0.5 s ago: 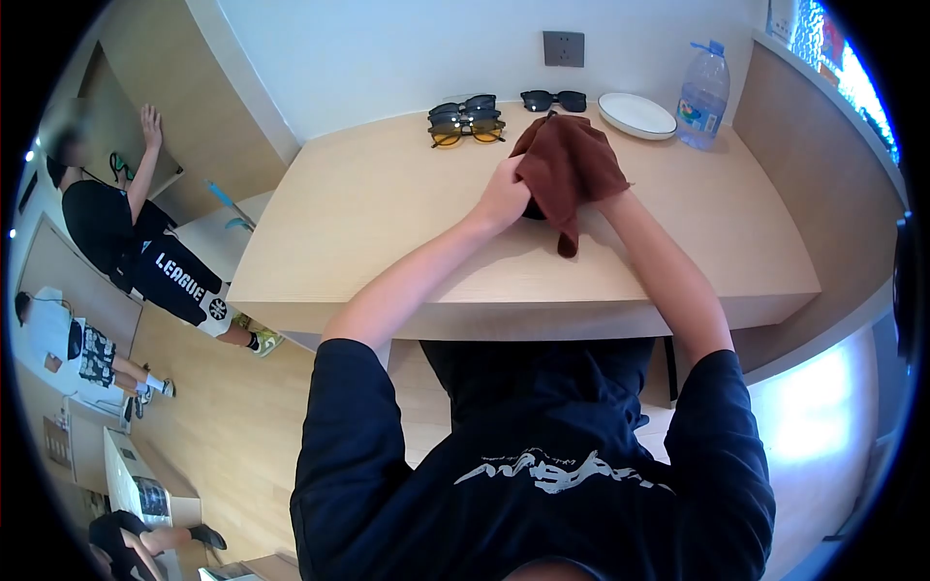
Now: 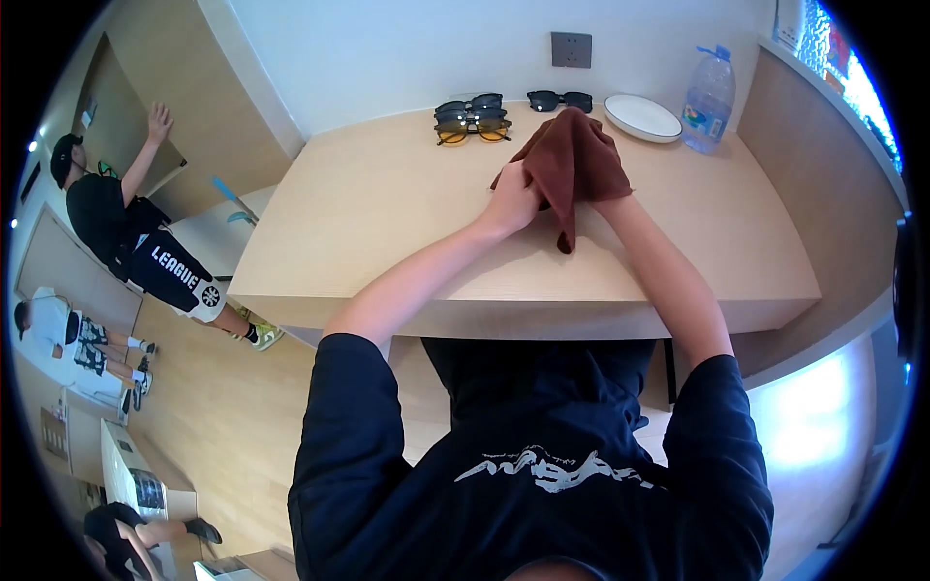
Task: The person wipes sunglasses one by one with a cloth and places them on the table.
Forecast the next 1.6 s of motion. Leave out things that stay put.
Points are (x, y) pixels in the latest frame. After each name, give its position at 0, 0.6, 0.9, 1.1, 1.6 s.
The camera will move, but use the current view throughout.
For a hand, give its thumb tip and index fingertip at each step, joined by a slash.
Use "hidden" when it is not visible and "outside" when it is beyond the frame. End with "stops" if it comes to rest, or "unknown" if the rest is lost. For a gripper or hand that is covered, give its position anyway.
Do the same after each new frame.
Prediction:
black sunglasses: (540, 174) (540, 147) (542, 142) (540, 143) (536, 134)
left hand: (549, 173)/(559, 176) (541, 155)/(545, 165) (536, 154)/(541, 166) (534, 151)/(537, 165) (530, 142)/(532, 156)
right hand: (547, 181)/(544, 151) (551, 173)/(562, 149) (549, 156)/(557, 135) (556, 189)/(560, 149) (555, 177)/(554, 139)

